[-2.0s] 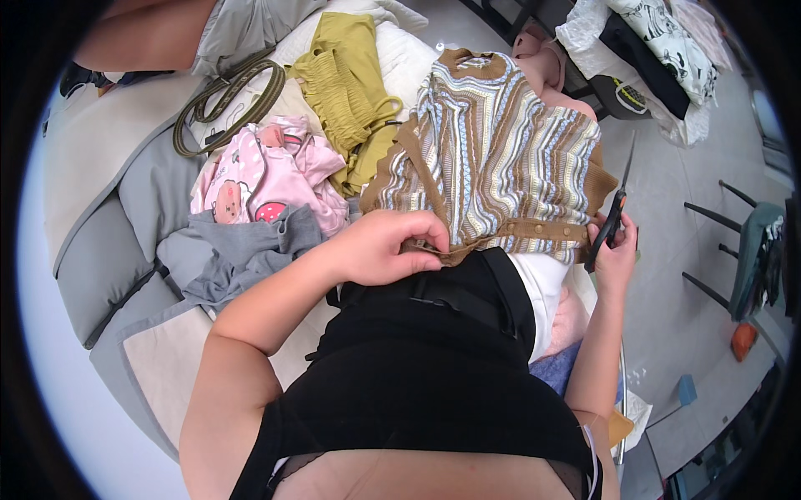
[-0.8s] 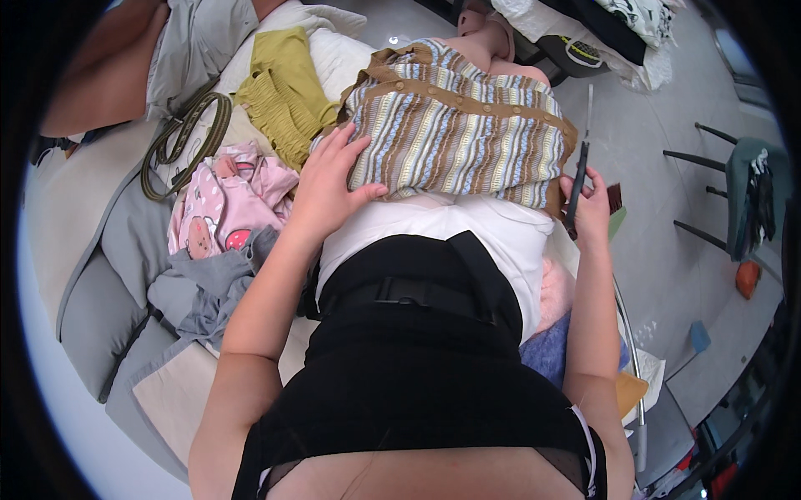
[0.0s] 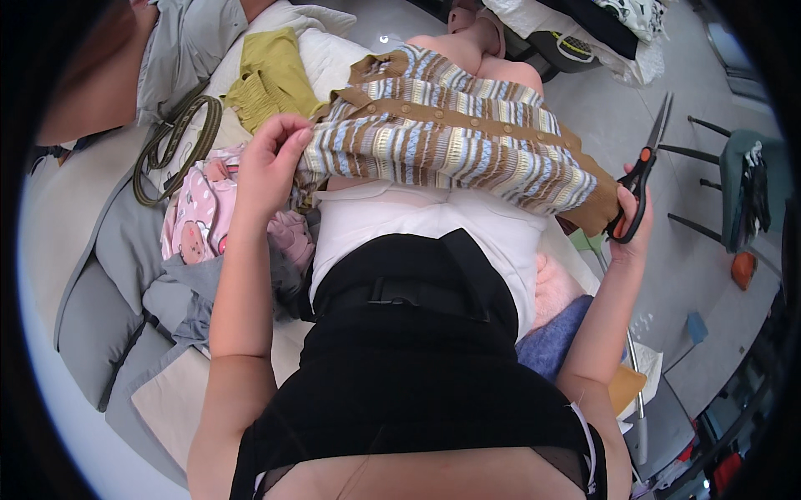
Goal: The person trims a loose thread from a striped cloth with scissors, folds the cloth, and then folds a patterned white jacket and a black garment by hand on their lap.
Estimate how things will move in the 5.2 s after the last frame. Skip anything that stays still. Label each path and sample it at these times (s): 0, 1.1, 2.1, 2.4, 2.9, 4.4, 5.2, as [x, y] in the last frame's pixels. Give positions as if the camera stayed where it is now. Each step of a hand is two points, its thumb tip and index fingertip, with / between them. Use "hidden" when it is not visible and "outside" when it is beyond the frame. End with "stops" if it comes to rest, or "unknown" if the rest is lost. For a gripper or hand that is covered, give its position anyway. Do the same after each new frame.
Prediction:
brown striped knit cardigan: [451, 135] [448, 126] [427, 125] [427, 125] [427, 125] [464, 141] [443, 106]
black and orange scissors: [645, 157] [564, 125] [419, 149] [372, 156] [172, 148] [189, 150] [189, 150]
left hand: [306, 128]/[308, 123] [398, 136]/[389, 90] [450, 168]/[441, 131] [388, 157]/[398, 146] [150, 161]/[160, 145] [397, 104]/[381, 71] [329, 123]/[322, 123]
right hand: [618, 181]/[624, 163] [541, 133]/[561, 117] [429, 205]/[439, 139] [399, 240]/[394, 160] [466, 220]/[460, 190] [501, 182]/[485, 159] [579, 173]/[579, 152]

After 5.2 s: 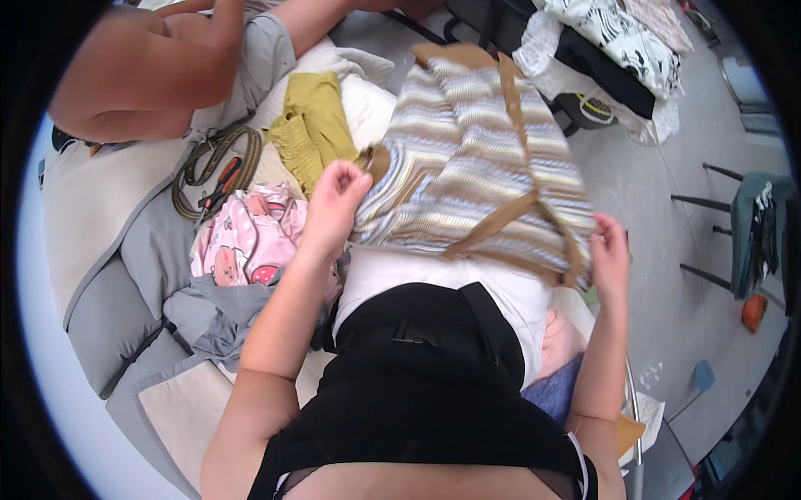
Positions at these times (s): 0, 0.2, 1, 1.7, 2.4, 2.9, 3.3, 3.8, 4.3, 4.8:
brown striped knit cardigan: [473, 172] [477, 189] [474, 186] stops
left hand: [369, 177]/[362, 176] [367, 204]/[360, 189] [361, 215]/[354, 212] [427, 227]/[427, 211] outside [448, 224]/[454, 225] [446, 168]/[445, 157] [432, 156]/[430, 155] [428, 154]/[426, 154] [412, 177]/[409, 172]
right hand: [591, 234]/[592, 214] [568, 246]/[576, 224] [578, 244]/[582, 224] [544, 256]/[554, 230] [543, 249]/[552, 225] unknown

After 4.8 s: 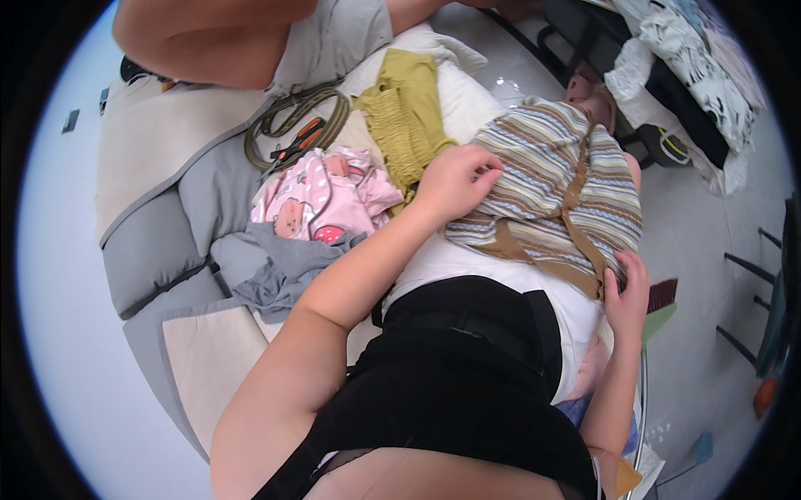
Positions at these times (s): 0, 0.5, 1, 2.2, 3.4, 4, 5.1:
brown striped knit cardigan: [551, 190] [551, 190] [550, 190] [591, 153] [551, 202] [550, 202] [545, 192]
left hand: [495, 171]/[493, 165] [481, 188]/[479, 175] [452, 202]/[444, 188] [444, 81]/[441, 65] [490, 246]/[509, 197] [508, 202]/[517, 167] [496, 73]/[487, 70]
right hand: [610, 270]/[618, 253] [612, 265]/[624, 246] [631, 269]/[646, 250] [747, 255]/[748, 234] [554, 266]/[551, 251] [551, 263]/[549, 245] [549, 253]/[552, 246]

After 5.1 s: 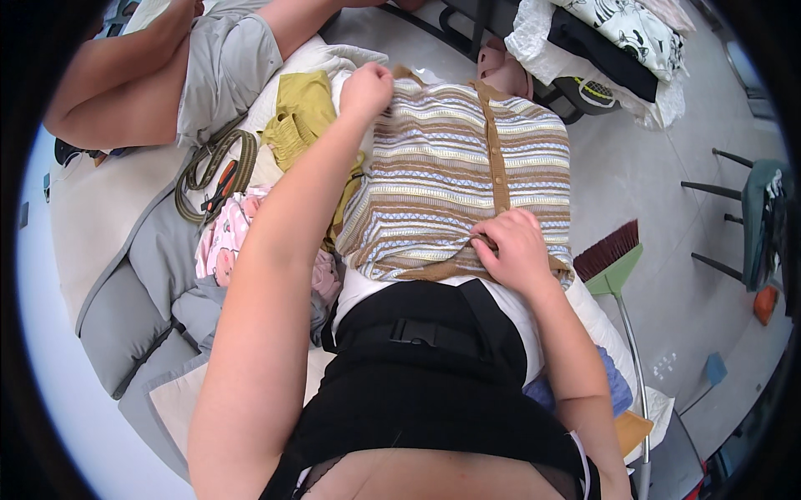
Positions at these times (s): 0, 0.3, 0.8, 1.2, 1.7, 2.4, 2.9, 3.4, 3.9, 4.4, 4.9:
left hand: [394, 71]/[385, 70] [496, 150]/[498, 133] [418, 175]/[409, 142] [472, 267]/[485, 211] [395, 238]/[418, 204] [425, 287]/[414, 275] [432, 323]/[441, 309] [437, 320]/[441, 310] [441, 322]/[454, 299] [432, 302]/[434, 281] [443, 299]/[436, 289]
right hand: [480, 240]/[481, 232] [480, 240]/[482, 232] [476, 238]/[478, 227] [491, 242]/[482, 217] [549, 250]/[539, 216] [557, 256]/[553, 223] [569, 269]/[569, 241] [566, 266]/[567, 230] [568, 297]/[557, 269] [549, 312]/[562, 267] [560, 218]/[560, 202]

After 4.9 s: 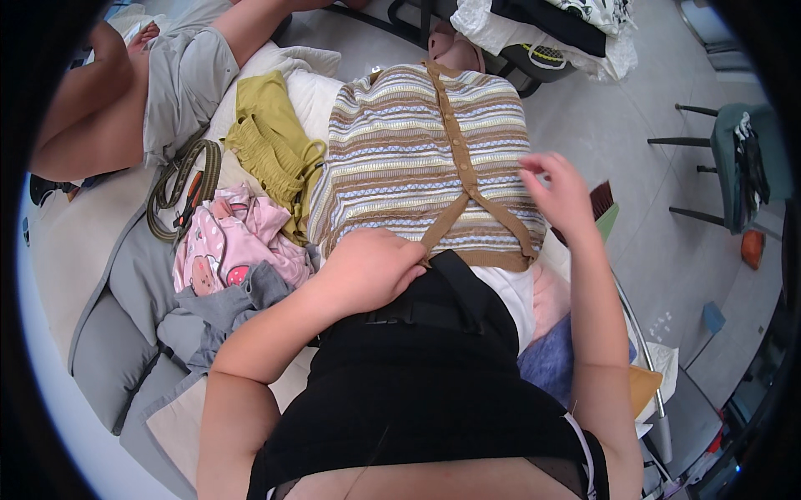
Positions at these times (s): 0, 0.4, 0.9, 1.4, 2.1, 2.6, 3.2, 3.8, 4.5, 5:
black and orange scissors: [195, 190] [195, 190] [195, 190] [202, 184] [177, 166] [518, 201] [585, 170] [517, 219] [519, 211] [518, 204]
left hand: [420, 268]/[412, 259] [414, 264]/[411, 253] [340, 190]/[339, 183] [190, 201]/[180, 195] [164, 201]/[154, 174] [505, 197]/[543, 213] [494, 152]/[491, 143] [470, 143]/[466, 144] [471, 135]/[469, 127] [473, 143]/[472, 128]
right hand: [528, 175]/[526, 160] [505, 152]/[506, 151] [516, 151]/[516, 145] [502, 164]/[502, 152] [513, 156]/[512, 147] [526, 236]/[501, 214] [579, 207]/[552, 179] [531, 239]/[497, 237] [533, 228]/[499, 230] [528, 225]/[498, 223]

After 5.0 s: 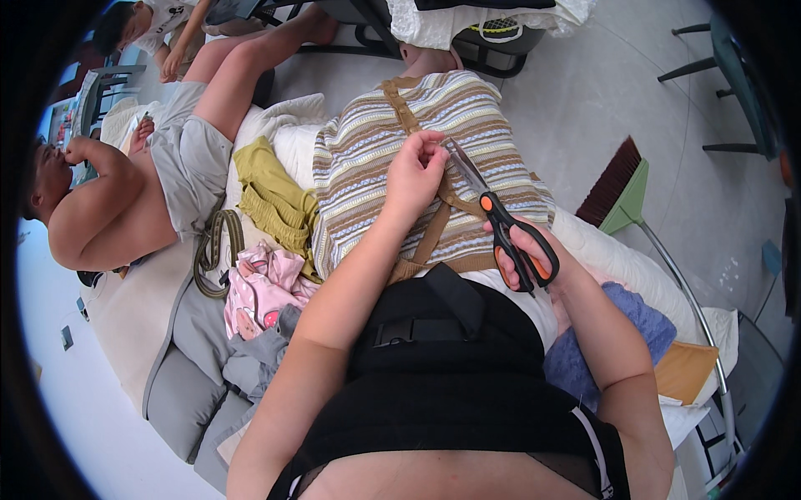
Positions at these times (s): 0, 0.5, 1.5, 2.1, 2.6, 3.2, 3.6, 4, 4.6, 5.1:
black and orange scissors: [489, 205] [486, 202] [532, 183] [534, 192] [527, 183] [505, 184] [361, 205] [239, 237] [198, 273] [198, 273]
left hand: [444, 151]/[439, 135] [445, 152]/[442, 136] [473, 132]/[468, 133] [481, 137]/[475, 132] [383, 133]/[384, 131] [471, 179]/[465, 175] [415, 187]/[435, 180] [264, 210]/[287, 198] [210, 259]/[201, 255] [391, 280]/[383, 262]
right hand: [510, 222]/[486, 225] [501, 223]/[484, 223] [545, 203]/[514, 201] [545, 210]/[518, 213] [538, 205]/[516, 203] [528, 209]/[512, 195] [429, 255]/[421, 186] [400, 275]/[374, 236] [472, 218]/[461, 186] [521, 241]/[527, 179]

